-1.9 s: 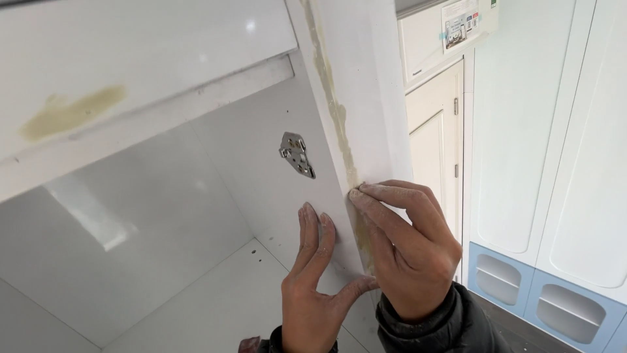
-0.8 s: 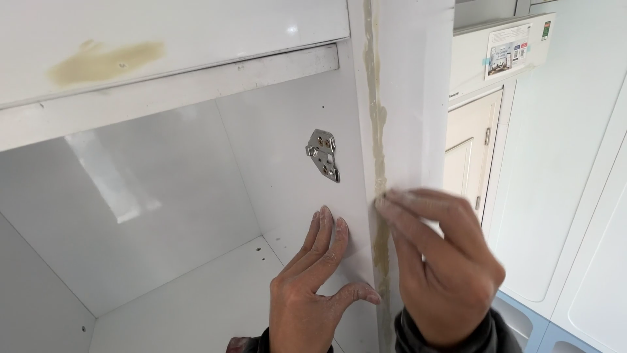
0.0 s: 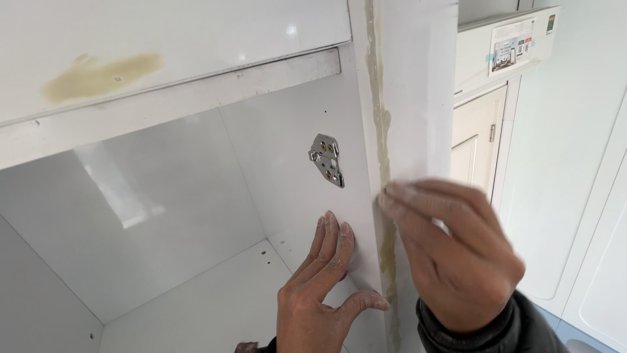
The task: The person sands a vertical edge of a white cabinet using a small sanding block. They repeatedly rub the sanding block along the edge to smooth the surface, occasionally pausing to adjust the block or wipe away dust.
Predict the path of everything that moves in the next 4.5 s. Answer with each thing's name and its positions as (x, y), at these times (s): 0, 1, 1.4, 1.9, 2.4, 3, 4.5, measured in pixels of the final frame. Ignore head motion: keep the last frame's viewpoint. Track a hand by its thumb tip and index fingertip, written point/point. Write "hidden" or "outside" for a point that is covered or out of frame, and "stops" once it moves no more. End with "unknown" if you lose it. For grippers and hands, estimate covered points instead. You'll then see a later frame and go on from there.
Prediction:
folded gray-white sandpaper piece: (384, 191) (377, 184) (380, 206) (380, 198) (383, 181) (381, 197) (385, 209)
left hand: (389, 295)/(350, 229) (390, 297)/(351, 229) (389, 293)/(353, 228) (392, 297)/(356, 231) (394, 298)/(360, 234) stops
right hand: (383, 204)/(382, 200) (398, 194)/(382, 192) (404, 212)/(383, 212) (389, 206)/(384, 204) (402, 182)/(390, 185) (383, 208)/(385, 205) (390, 212)/(390, 214)

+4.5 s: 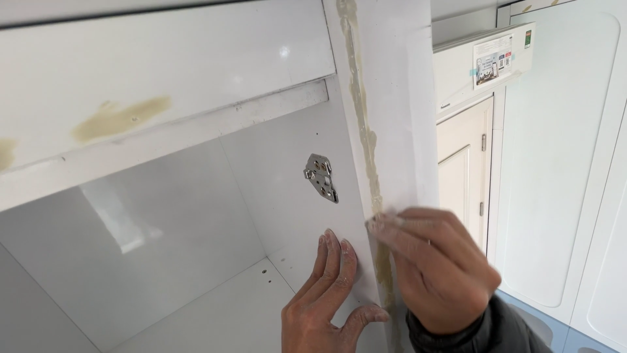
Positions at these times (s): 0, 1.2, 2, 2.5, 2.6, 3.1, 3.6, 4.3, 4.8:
folded gray-white sandpaper piece: (372, 222) (377, 223) (382, 224) (380, 184) (383, 220) (376, 186) (413, 248) outside outside
left hand: (392, 304)/(355, 247) (398, 308)/(358, 249) (398, 304)/(359, 247) (404, 308)/(365, 248) (403, 307)/(365, 246) (401, 306)/(367, 251) (405, 312)/(365, 246) outside outside
right hand: (377, 224)/(377, 226) (380, 226)/(384, 227) (389, 225)/(385, 228) (404, 175)/(387, 181) (400, 216)/(390, 225) (388, 181)/(387, 187) (421, 250)/(422, 251) outside outside

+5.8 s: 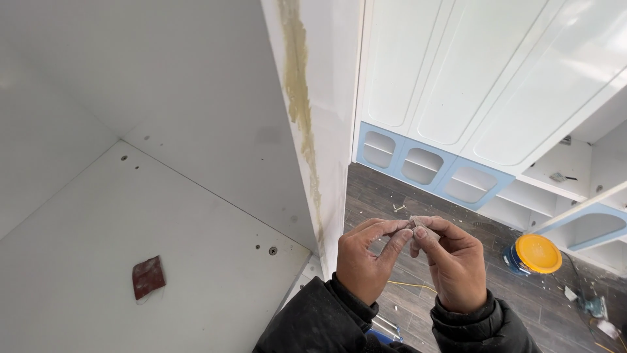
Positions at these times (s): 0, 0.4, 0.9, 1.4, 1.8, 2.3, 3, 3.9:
folded gray-white sandpaper piece: (419, 228) (383, 218) (342, 40) (362, 11) (353, 45) (358, 32) (358, 50) (349, 80)
left hand: (409, 232)/(408, 224) (392, 234)/(381, 214) (292, 181)/(245, 138) (289, 189)/(267, 147) (310, 178)/(272, 119) (312, 181)/(283, 125) (308, 174)/(283, 120) (296, 173)/(281, 125)
right hand: (418, 234)/(414, 222) (394, 208)/(393, 214) (287, 31)/(311, 40) (312, 1)/outside (310, 27)/(353, 71) (315, 12)/(354, 50) (313, 34)/(346, 60) (306, 66)/(343, 84)

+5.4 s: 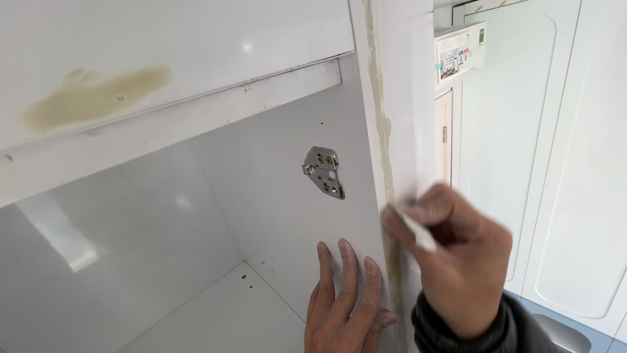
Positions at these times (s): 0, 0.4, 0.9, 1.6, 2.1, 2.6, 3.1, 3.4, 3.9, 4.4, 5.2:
folded gray-white sandpaper piece: (414, 228) (418, 219) (424, 210) (427, 196) (422, 172) (426, 205) (425, 209) (419, 193) (412, 131) (413, 249) outside
left hand: (392, 304)/(374, 264) (395, 312)/(376, 267) (398, 316)/(376, 268) (397, 307)/(379, 272) (398, 321)/(376, 267) (397, 306)/(379, 267) (395, 310)/(378, 272) (392, 315)/(375, 270) (384, 302)/(372, 268) (393, 310)/(361, 258) outside
right hand: (386, 216)/(409, 231) (389, 205)/(413, 225) (393, 197)/(416, 216) (398, 186)/(418, 205) (391, 165)/(414, 178) (396, 195)/(420, 219) (397, 198)/(416, 221) (393, 181)/(415, 204) (383, 127)/(408, 134) (392, 243)/(412, 260) outside

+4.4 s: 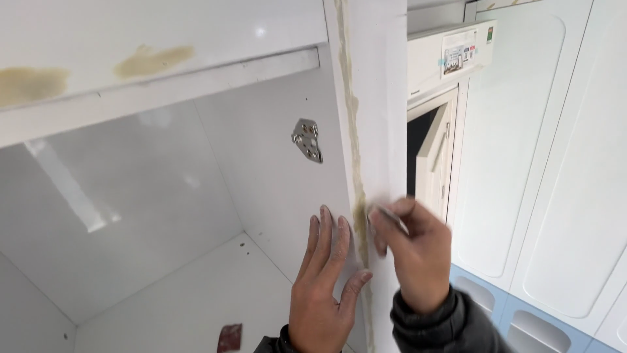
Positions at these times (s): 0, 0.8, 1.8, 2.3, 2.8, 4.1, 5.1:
folded gray-white sandpaper piece: (390, 219) outside outside hidden hidden hidden hidden
dark red sandpaper piece: (230, 338) (230, 338) (230, 338) (230, 338) hidden outside outside
left hand: (368, 268)/(344, 222) outside/(417, 347) outside outside/(342, 350) outside/(251, 323) outside outside
right hand: (373, 213)/(388, 228) outside outside/(490, 352) (358, 242)/(387, 141) (395, 259)/(399, 174) outside outside

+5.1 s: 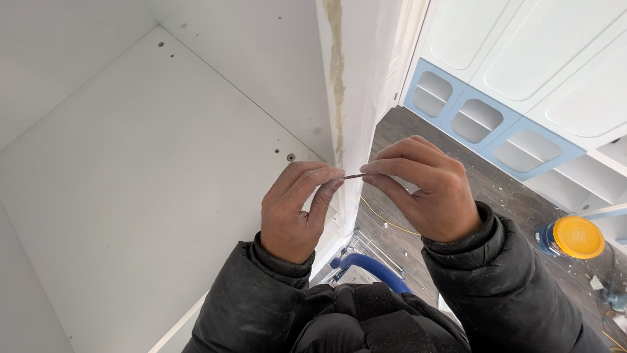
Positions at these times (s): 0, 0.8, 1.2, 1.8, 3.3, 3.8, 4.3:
dark red sandpaper piece: (354, 176) (338, 235) (337, 233) (336, 232) hidden hidden hidden
left hand: (336, 178)/(340, 173) (342, 225)/(340, 231) (340, 225)/(334, 231) (350, 225)/(343, 229) unknown
right hand: (366, 175)/(366, 172) (349, 228)/(354, 229) (346, 226)/(357, 235) (351, 230)/(353, 228) unknown

